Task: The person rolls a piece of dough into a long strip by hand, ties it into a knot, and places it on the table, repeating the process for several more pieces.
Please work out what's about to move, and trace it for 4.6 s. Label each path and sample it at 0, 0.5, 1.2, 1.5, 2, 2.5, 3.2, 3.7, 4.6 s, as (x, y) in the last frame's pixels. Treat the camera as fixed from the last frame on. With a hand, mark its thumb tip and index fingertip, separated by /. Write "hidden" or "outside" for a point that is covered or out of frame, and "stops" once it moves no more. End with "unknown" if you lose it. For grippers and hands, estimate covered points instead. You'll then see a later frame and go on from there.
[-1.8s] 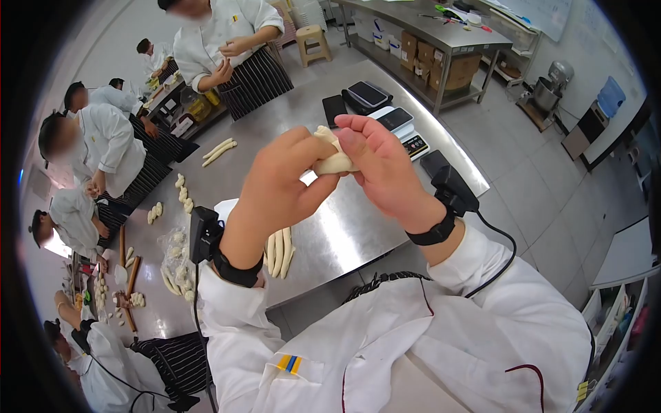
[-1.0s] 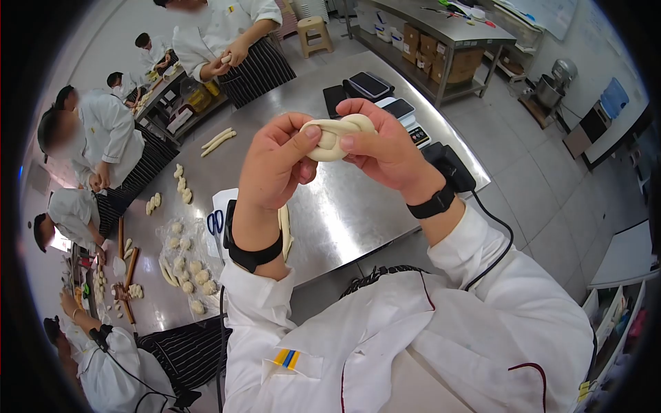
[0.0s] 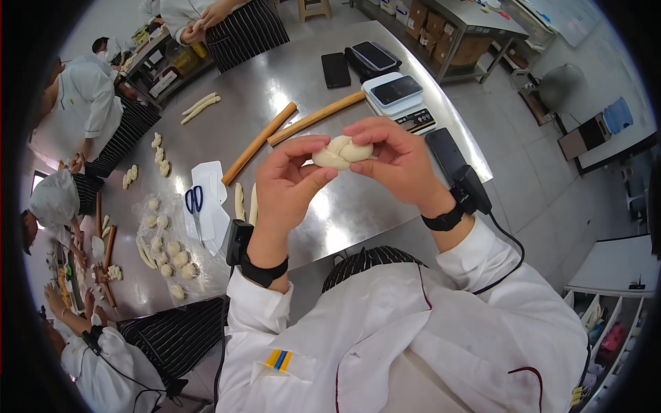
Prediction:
white dough piece: (342, 152) (331, 171) (348, 164) (352, 150) stops
white dough piece: (254, 202) (254, 202) (254, 202) (254, 202) (254, 202) (273, 214) (334, 217) (335, 211) (335, 219)
left hand: (332, 172)/(318, 136) (317, 175)/(315, 156) (339, 155)/(340, 152) (342, 144)/(345, 139) (344, 150)/(343, 144) (276, 228)/(264, 221) (330, 222)/(322, 204) (330, 209)/(319, 192) (313, 229)/(294, 216)
right hand: (354, 171)/(351, 135) (345, 170)/(339, 155) (354, 168)/(349, 161) (357, 161)/(358, 151) (359, 163)/(359, 150) (281, 202)/(268, 193) (345, 215)/(338, 197) (334, 207)/(327, 190) (355, 207)/(351, 186)

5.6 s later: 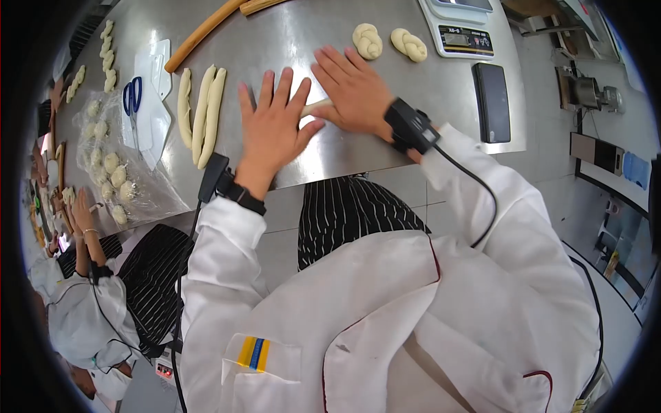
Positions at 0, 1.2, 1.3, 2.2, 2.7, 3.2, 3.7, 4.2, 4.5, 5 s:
white dough piece: (312, 108) (457, 42) (472, 47) hidden hidden hidden hidden hidden hidden hidden
left hand: (316, 121)/(305, 82) (375, 103)/(463, 99) unknown

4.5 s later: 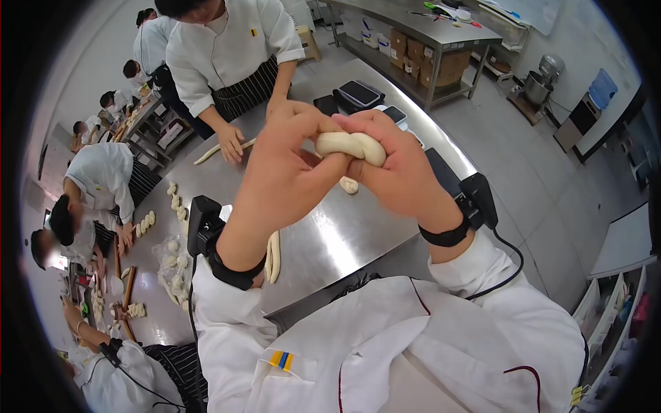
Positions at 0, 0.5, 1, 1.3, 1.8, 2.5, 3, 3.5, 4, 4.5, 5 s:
white dough piece: (350, 146) (356, 141) (348, 146) (348, 155) (334, 161) (323, 169) (326, 173) (348, 151) (350, 156) stops
white dough piece: (276, 256) (276, 256) (276, 256) (276, 256) (276, 256) (276, 256) (276, 256) (276, 256) (276, 256) (285, 249) (344, 238)
left hand: (335, 155)/(339, 136) (336, 144)/(336, 152) (320, 132)/(327, 144) (326, 144)/(337, 155) (327, 153)/(326, 148) (313, 175)/(316, 156) (312, 161)/(317, 161) (342, 144)/(341, 140) (272, 267)/(258, 264) (277, 264)/(273, 257) (331, 252)/(331, 241)
right hand: (338, 172)/(335, 124) (353, 148)/(343, 131) (348, 153)/(340, 126) (348, 160)/(335, 128) (336, 150)/(333, 138) (338, 161)/(326, 154) (330, 173)/(330, 167) (350, 150)/(352, 147) (308, 224)/(298, 216) (287, 240)/(278, 235) (360, 237)/(349, 225)

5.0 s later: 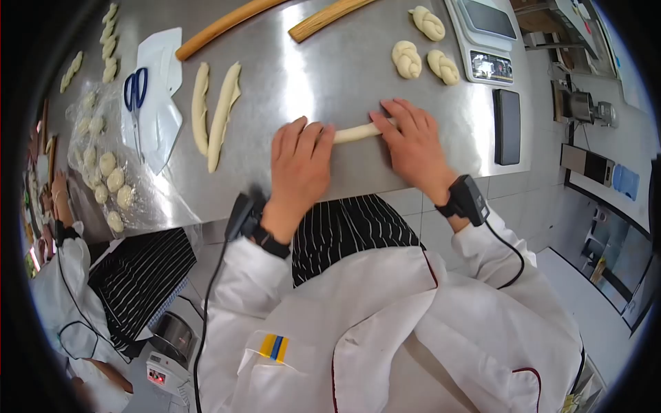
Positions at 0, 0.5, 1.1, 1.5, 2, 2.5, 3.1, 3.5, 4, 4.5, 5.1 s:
white dough piece: (353, 133) (353, 142) (339, 125) (347, 136) (350, 132) (349, 132) (436, 148) (617, 220) (358, 145) (369, 151) (375, 152)
left hand: (331, 157)/(338, 138) (354, 160)/(344, 122) (323, 149)/(308, 105) (351, 176)/(347, 128) (355, 172)/(338, 120) (314, 146)/(318, 125) (518, 145)/(570, 146) (400, 226)/(448, 262) (336, 171)/(322, 148) (358, 172)/(353, 133) (351, 181)/(346, 142)
right hand: (385, 151)/(378, 126) (366, 166)/(366, 124) (374, 151)/(366, 109) (362, 173)/(359, 125) (365, 164)/(366, 112) (380, 135)/(378, 110) unknown

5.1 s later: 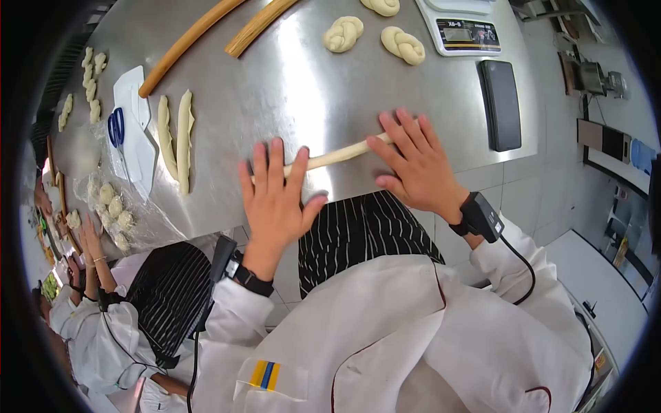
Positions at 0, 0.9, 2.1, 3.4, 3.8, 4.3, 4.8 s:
white dough piece: (337, 156) (390, 179) hidden hidden hidden hidden outside
left hand: (316, 190)/(302, 150) (289, 223)/(318, 219) unknown
right hand: (373, 156)/(368, 124) (449, 172)/(465, 155) unknown

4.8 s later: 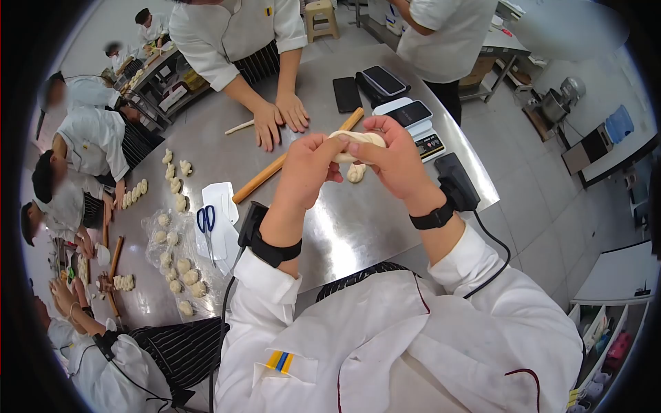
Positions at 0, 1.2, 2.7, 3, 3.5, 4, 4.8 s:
white dough piece: (356, 145) (329, 166) (325, 188) stops
white dough piece: (270, 243) (270, 243) hidden (271, 233) (309, 255) (345, 245) (334, 246)
left hand: (341, 136)/(346, 148) (315, 153)/(315, 148) (287, 187)/(286, 185) (271, 244)/(260, 236) (301, 258)/(291, 253) (349, 264)/(331, 237) (315, 263)/(310, 254)
right hand: (352, 145)/(352, 130) (342, 161)/(335, 161) (323, 195)/(329, 188) (330, 211)/(333, 197) (312, 253)/(308, 245) (348, 257)/(346, 233) (356, 248)/(353, 242)

